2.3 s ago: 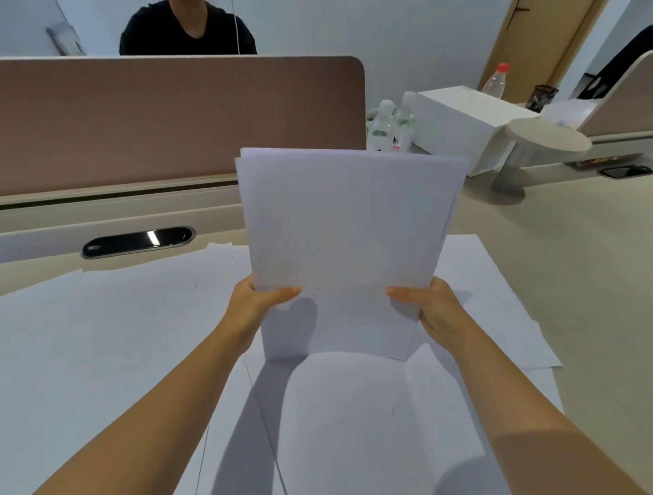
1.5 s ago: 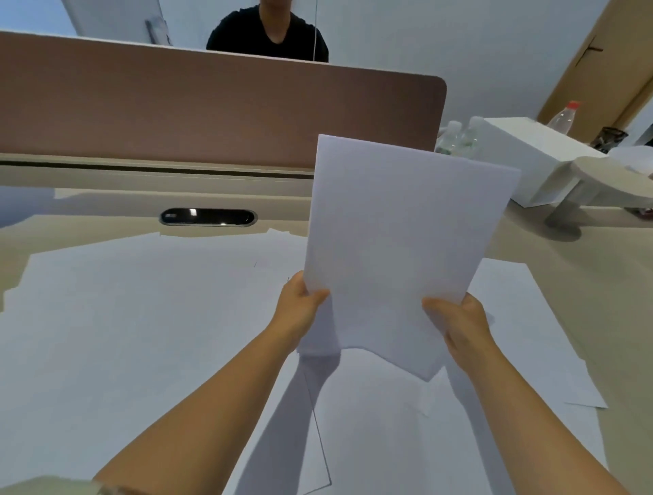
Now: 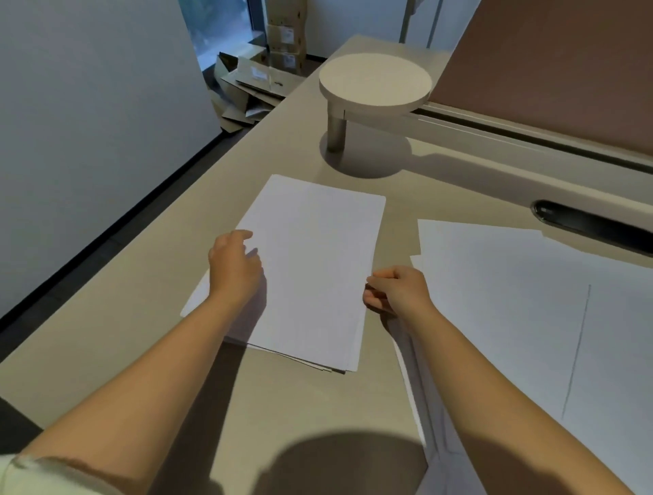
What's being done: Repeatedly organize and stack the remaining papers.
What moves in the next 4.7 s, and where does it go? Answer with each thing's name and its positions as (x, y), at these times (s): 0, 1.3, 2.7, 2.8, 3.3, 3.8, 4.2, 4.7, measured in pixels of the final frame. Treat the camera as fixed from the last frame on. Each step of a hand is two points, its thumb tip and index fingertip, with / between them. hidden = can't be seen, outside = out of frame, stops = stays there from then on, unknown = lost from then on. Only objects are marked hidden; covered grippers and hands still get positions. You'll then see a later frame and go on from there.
bunch of white paper sheets: hidden (556, 425) (541, 381) (538, 373) (514, 354) (498, 353) (496, 365) (583, 429)
left hand: (250, 252)/(247, 231) (505, 368)/(455, 320) (433, 332)/(447, 357) (424, 321)/(439, 348) (427, 282)/(392, 281) (449, 296)/(412, 273) (438, 332)/(437, 333) (499, 360)/(478, 351)
right hand: (370, 289)/(375, 283) (640, 418)/outside (625, 370)/outside (637, 363)/outside (625, 329)/outside (575, 318)/(601, 306) (564, 358)/(558, 358) outside

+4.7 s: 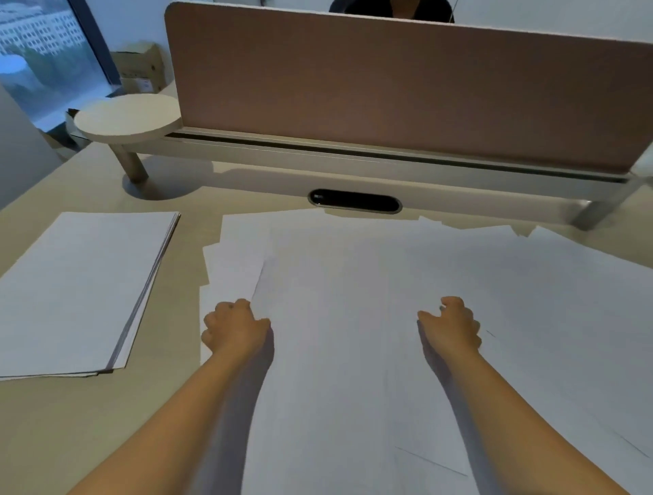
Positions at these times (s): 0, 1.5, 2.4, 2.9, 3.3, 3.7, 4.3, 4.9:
bunch of white paper sheets: (337, 352) (320, 366) (345, 226) (348, 257) (347, 256) (229, 260) (99, 277) (86, 279)
left hand: (260, 318)/(248, 316) (255, 364)/(253, 357) (272, 241)/(265, 211) (297, 271)/(287, 239) (283, 289)/(286, 266) (146, 271)/(141, 246) outside/(17, 267) (107, 257)/(123, 252)
right hand: (421, 311)/(441, 300) (371, 331)/(378, 318) (410, 233)/(416, 214) (399, 259)/(406, 233) (411, 283)/(399, 260) (297, 253)/(283, 240) (153, 271)/(131, 265) (229, 270)/(227, 279)

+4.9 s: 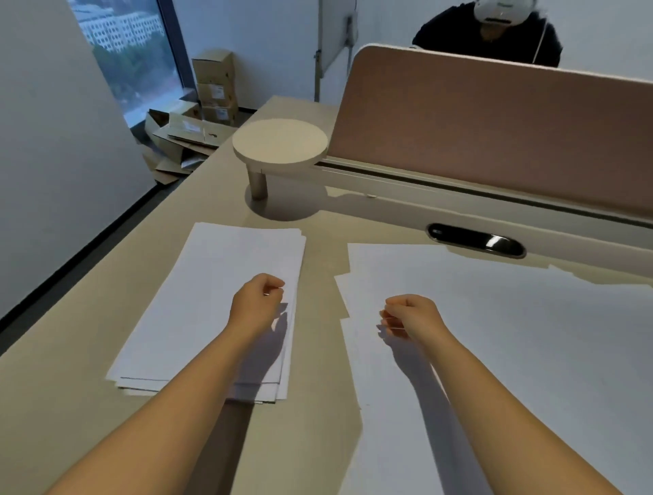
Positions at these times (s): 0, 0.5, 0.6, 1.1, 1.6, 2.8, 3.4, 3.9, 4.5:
bunch of white paper sheets: hidden (524, 425) (533, 439) (515, 432) (532, 424) (535, 407) (505, 399) (498, 381) (485, 379)
left hand: (273, 286)/(280, 280) (442, 388)/(416, 371) (441, 394)/(406, 375) (469, 379)/(428, 350) (465, 364)/(423, 331) (480, 354)/(433, 330) (429, 367)/(431, 372) (437, 329)/(423, 307) (442, 338)/(434, 349)
right hand: (388, 312)/(383, 320) (631, 415)/(623, 403) outside/(652, 424) (588, 416)/(586, 404) (619, 412)/(636, 397) (613, 403)/(638, 379) (587, 386)/(604, 371) (565, 383)/(575, 375) (556, 379)/(557, 348)

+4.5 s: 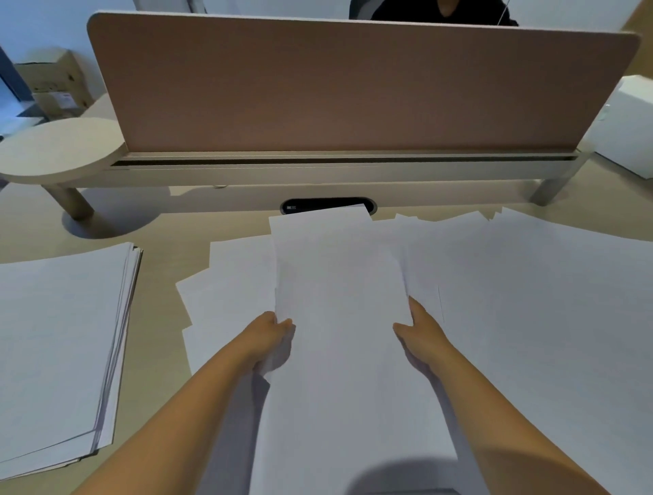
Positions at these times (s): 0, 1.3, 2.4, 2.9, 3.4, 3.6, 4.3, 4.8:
bunch of white paper sheets: (342, 342) (426, 314) (498, 383) (517, 380) (534, 385) (537, 386) (520, 374) (539, 383)
left hand: (290, 316)/(288, 329) (361, 283)/(350, 275) (441, 331)/(399, 313) (445, 339)/(436, 349) (471, 338)/(452, 344) (480, 336)/(451, 319) (476, 316)/(435, 296) (477, 334)/(475, 328)
right hand: (397, 322)/(400, 292) (488, 299)/(476, 293) (584, 369)/(605, 353) (610, 362)/(623, 354) (604, 378)/(603, 369) (600, 366)/(604, 352) (571, 343)/(588, 322) (603, 371)/(617, 373)

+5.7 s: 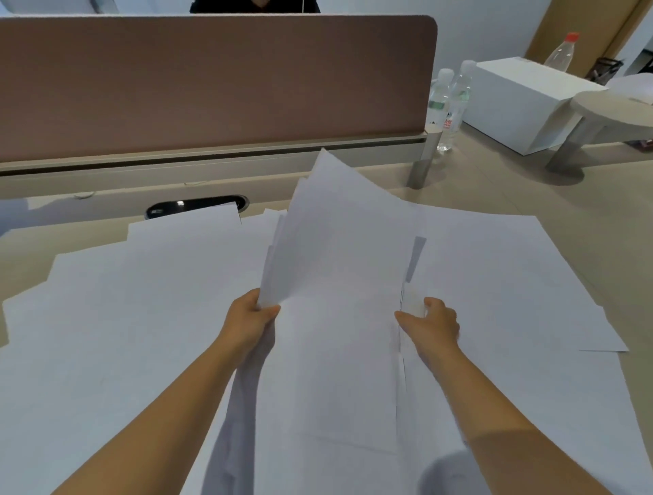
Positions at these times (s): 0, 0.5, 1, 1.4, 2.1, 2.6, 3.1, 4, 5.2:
bunch of white paper sheets: (335, 322) (244, 276) (52, 182) (118, 255) (80, 293) (116, 278) (146, 262) (129, 250) outside
left hand: (275, 302)/(275, 292) (149, 272)/(153, 255) outside (44, 295)/(48, 268) outside/(27, 275) (57, 314)/(63, 277) (103, 324)/(80, 304) (81, 307)/(58, 290) outside
right hand: (392, 310)/(422, 298) (296, 279)/(305, 268) (152, 215)/(184, 198) (158, 274)/(183, 245) (143, 280)/(142, 252) (168, 290)/(167, 266) (199, 294)/(212, 273) (184, 272)/(190, 254) outside

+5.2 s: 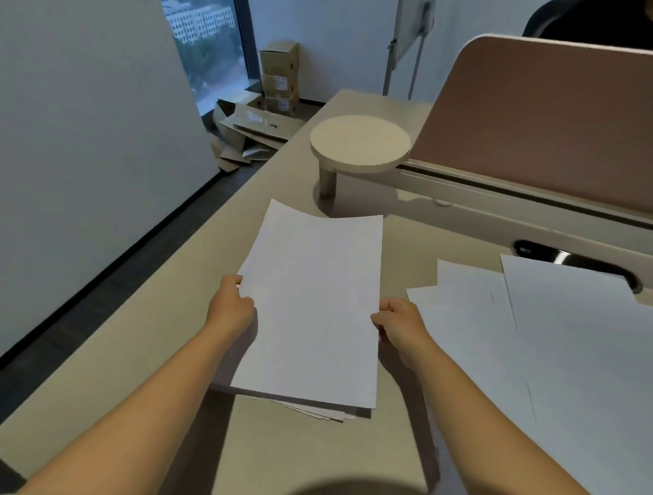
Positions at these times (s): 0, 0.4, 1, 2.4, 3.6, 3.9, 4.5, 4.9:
bunch of white paper sheets: (309, 304) (295, 304) stops
bunch of white paper sheets: hidden hidden (593, 403) (607, 432) (543, 379) (536, 440) (540, 428) (560, 432)
left hand: (242, 297)/(241, 278) (254, 292)/(252, 275) (502, 389)/(479, 365) (484, 396)/(495, 408) (451, 358)/(459, 381) (447, 371)/(448, 393) (468, 385)/(458, 404) (430, 407)/(428, 416)
right hand: (382, 326)/(382, 323) (376, 320)/(372, 312) outside outside outside outside (634, 446)/(621, 432) outside

